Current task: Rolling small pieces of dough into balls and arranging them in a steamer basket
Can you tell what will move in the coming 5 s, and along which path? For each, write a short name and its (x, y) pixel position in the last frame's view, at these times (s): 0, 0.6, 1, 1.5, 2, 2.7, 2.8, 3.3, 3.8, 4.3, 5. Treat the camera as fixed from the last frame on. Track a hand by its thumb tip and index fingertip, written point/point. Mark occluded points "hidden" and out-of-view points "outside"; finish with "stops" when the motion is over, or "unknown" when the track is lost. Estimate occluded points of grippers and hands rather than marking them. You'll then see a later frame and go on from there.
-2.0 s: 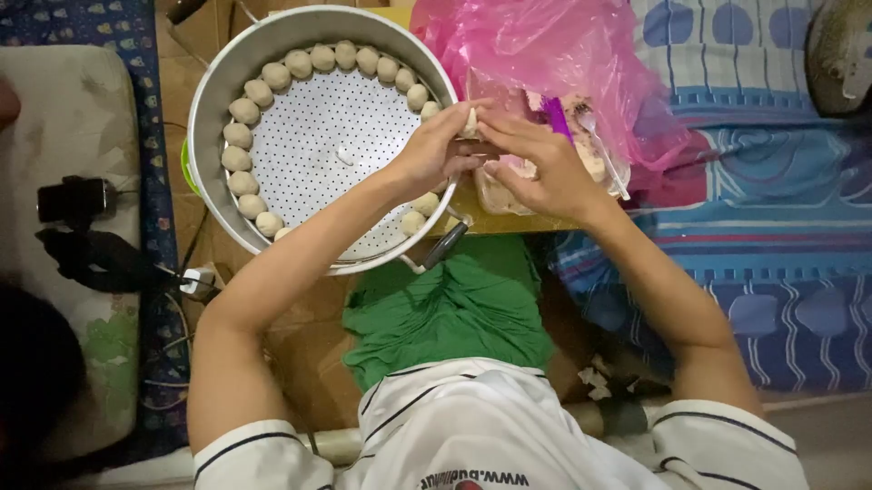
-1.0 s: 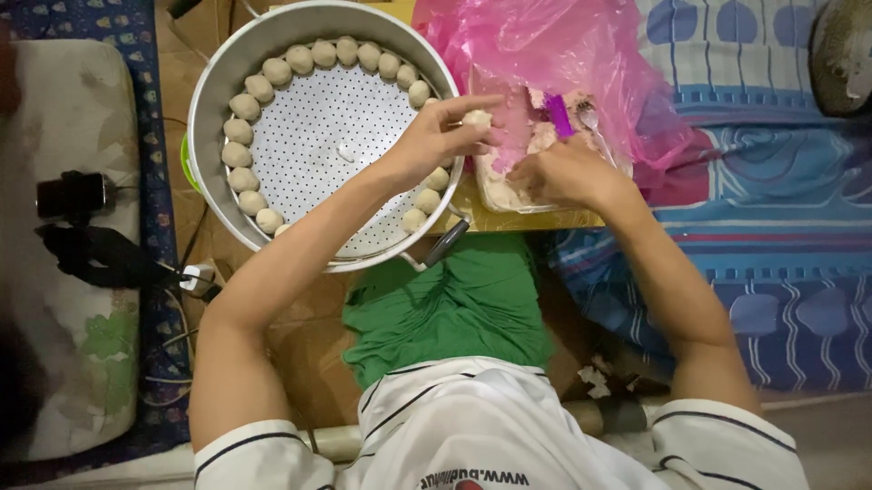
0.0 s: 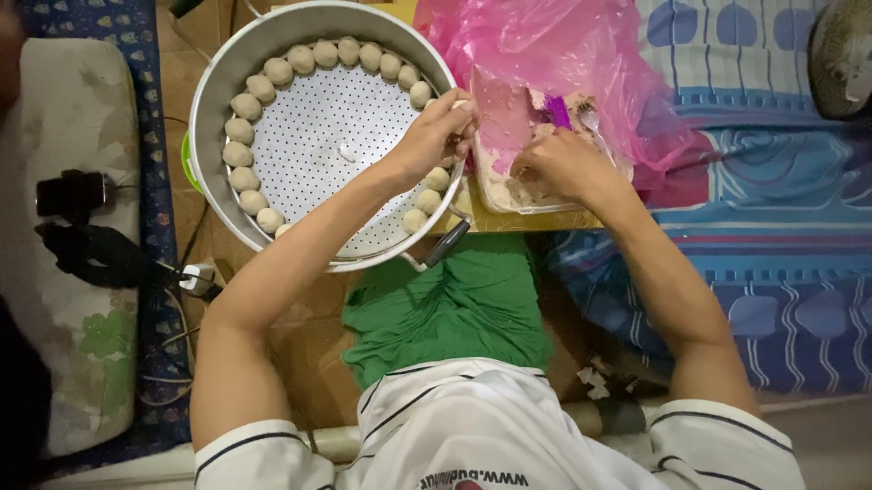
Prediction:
white dough ball: (462, 109) (486, 117) (491, 119) (500, 129) (481, 133) (456, 91) (454, 90) (457, 77) (453, 95) (475, 107) (462, 106)
left hand: (468, 105)/(476, 118) (491, 124)/(500, 116) (492, 133)/(496, 96) (500, 140)/(504, 116) (497, 133)/(504, 123) (469, 99)/(476, 75) (461, 89)/(475, 81) (460, 91)/(465, 59) (466, 102)/(476, 79) (482, 117)/(490, 88) (450, 91)/(479, 77)
right hand: (538, 181)/(520, 169) (520, 178)/(522, 168) (511, 130)/(510, 116) (513, 125)/(496, 145) (506, 134)/(469, 143) (496, 182)/(489, 152) (495, 194)/(478, 154) (506, 195)/(491, 176) (509, 191)/(494, 177) (513, 187)/(505, 181) (530, 123)/(528, 101)

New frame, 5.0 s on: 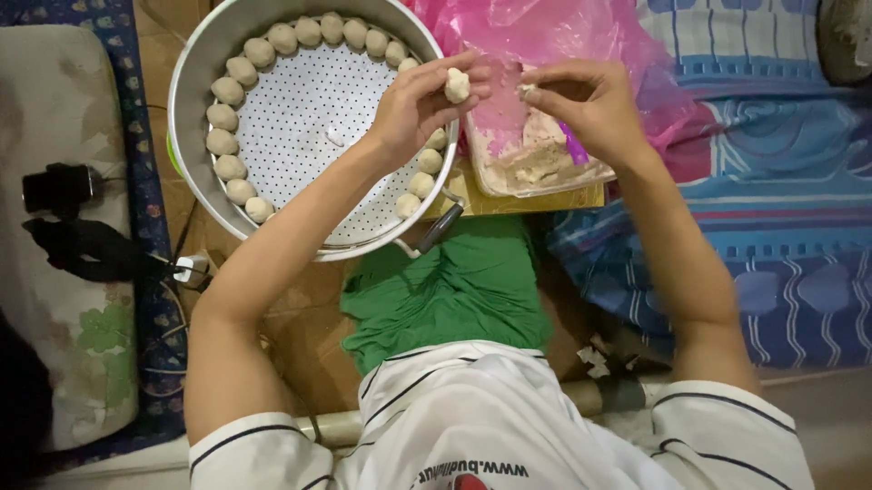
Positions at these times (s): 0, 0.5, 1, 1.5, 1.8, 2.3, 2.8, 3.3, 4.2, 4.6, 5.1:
white dough ball: (456, 86) (469, 102) (470, 106) (468, 99) (467, 97) (474, 105) (463, 101) (467, 109) (490, 110) (490, 118) (493, 106)
left hand: (443, 71)/(474, 55) (461, 80)/(488, 94) (473, 97)/(489, 67) (470, 82)/(487, 80) (469, 80)/(484, 83) (477, 95)/(496, 87) (473, 101)/(488, 86) (465, 109)/(488, 95) (489, 116)/(499, 94) (478, 102)/(492, 115) (494, 124)/(501, 90)
right hand: (528, 103)/(525, 79) (487, 140)/(473, 91) (489, 149)/(490, 69) (505, 145)/(498, 68) (537, 120)/(518, 47) (497, 137)/(492, 81) (484, 151)/(483, 94) (471, 151)/(474, 102) (486, 123)/(496, 93) (488, 129)/(496, 106) (510, 99)/(492, 79)

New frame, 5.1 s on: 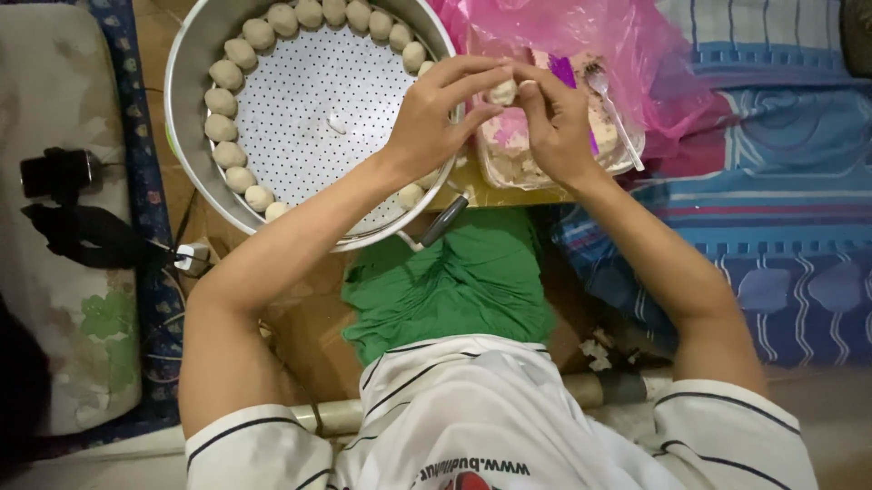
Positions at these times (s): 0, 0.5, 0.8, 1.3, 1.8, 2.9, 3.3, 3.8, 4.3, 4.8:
white dough ball: (501, 91) (439, 41) (440, 45) (450, 46) (457, 75) (486, 80) (479, 88) (464, 67) (452, 52) (442, 52)
left hand: (502, 110)/(511, 74) (429, 34)/(447, 15) (444, 42)/(461, 40) (454, 51)/outside (456, 68)/(481, 37) (480, 84)/(496, 59) (482, 86)/(496, 60) (461, 57)/(483, 41) (460, 64)/(468, 23) (436, 25)/(469, 26)
right hand: (520, 83)/(502, 62) (510, 110)/(496, 89) (500, 171)/(478, 135) (509, 175)/(481, 143) (506, 158)/(498, 149) (516, 86)/(529, 78) (501, 121)/(480, 78) (519, 93)/(510, 48) (552, 161)/(528, 158) (537, 158)/(518, 147)

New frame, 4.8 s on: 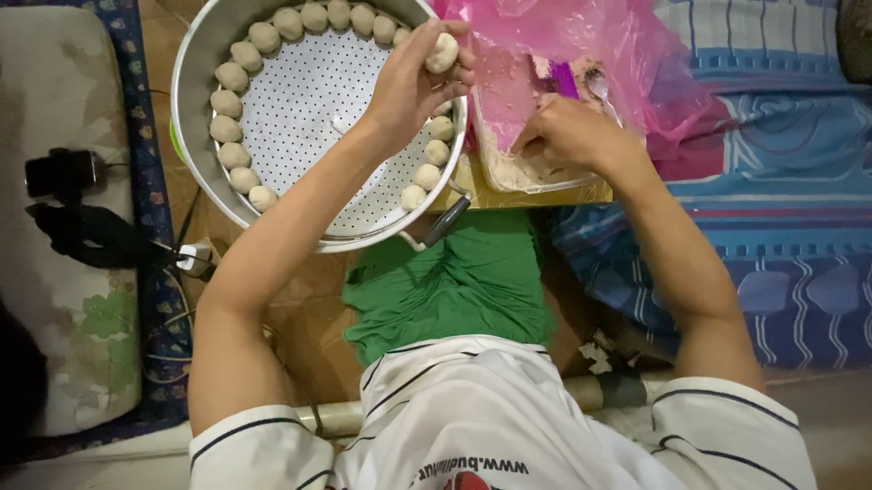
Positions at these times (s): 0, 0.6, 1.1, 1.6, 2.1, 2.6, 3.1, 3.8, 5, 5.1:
white dough ball: (441, 53) (437, 52) (475, 87) (481, 106) (489, 102) (489, 111) (485, 95) (469, 94) (489, 86) (487, 86)
left hand: (435, 26)/(468, 27) (429, 39)/(470, 25) (464, 73)/(492, 55) (487, 101)/(503, 83) (489, 106)/(510, 80) (502, 124)/(516, 93) (477, 87)/(506, 58) (459, 69)/(500, 61) (488, 101)/(498, 64) (481, 97)/(493, 55)
right hand: (536, 159)/(518, 148) (541, 138)/(522, 131) (510, 96)/(522, 87) (490, 108)/(479, 87) (493, 111)/(504, 79) (496, 110)/(503, 61) (497, 106)/(498, 71) (488, 114)/(496, 75) (503, 99)/(495, 61) (496, 111)/(501, 68)

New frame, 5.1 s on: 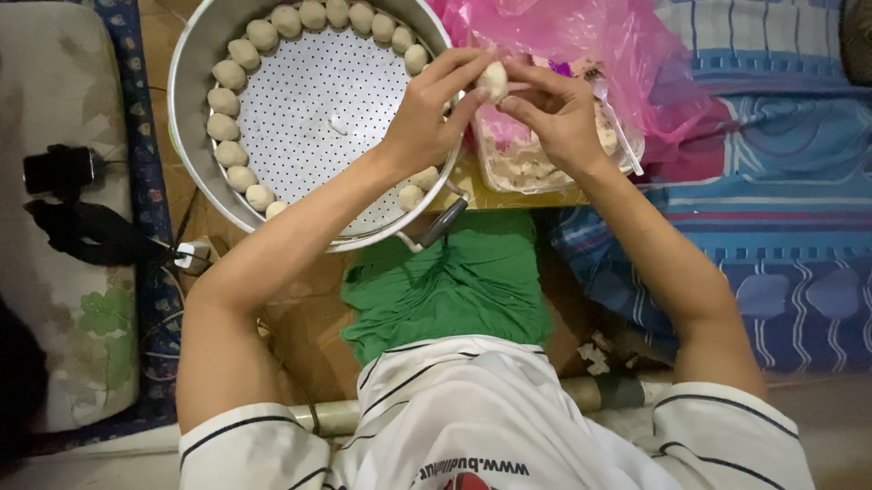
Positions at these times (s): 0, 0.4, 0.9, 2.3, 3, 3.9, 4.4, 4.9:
white dough ball: (492, 82) (491, 87) (492, 96) (471, 84) (482, 83) (486, 92) (480, 83) (487, 89)
left hand: (486, 92)/(499, 50) (487, 97)/(494, 64) (488, 95)/(495, 81) (478, 84)/(480, 71) (477, 90)/(492, 60) (491, 116)/(486, 45) (476, 95)/(491, 57) (487, 107)/(499, 68)
right hand: (501, 107)/(507, 64) (504, 97)/(502, 79) (495, 109)/(498, 83) (476, 115)/(478, 62) (501, 88)/(503, 50) (491, 95)/(490, 62) (488, 99)/(483, 54) (505, 82)/(496, 66)

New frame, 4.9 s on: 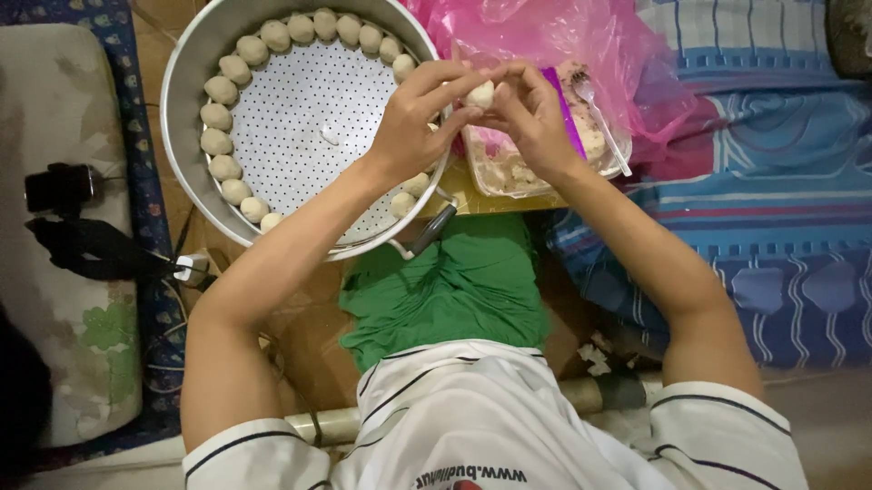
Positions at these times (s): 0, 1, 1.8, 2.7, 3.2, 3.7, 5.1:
left hand: (479, 113)/(489, 75) (483, 117)/(487, 68) (477, 104)/(485, 82) (495, 125)/(497, 66) (484, 115)/(492, 87) (479, 105)/(498, 68) (461, 82)/(476, 63)
right hand: (495, 88)/(487, 72) (487, 103)/(483, 66) (485, 104)/(488, 94) (495, 102)/(495, 64) (491, 107)/(486, 69) (496, 101)/(499, 70) (481, 101)/(486, 69)

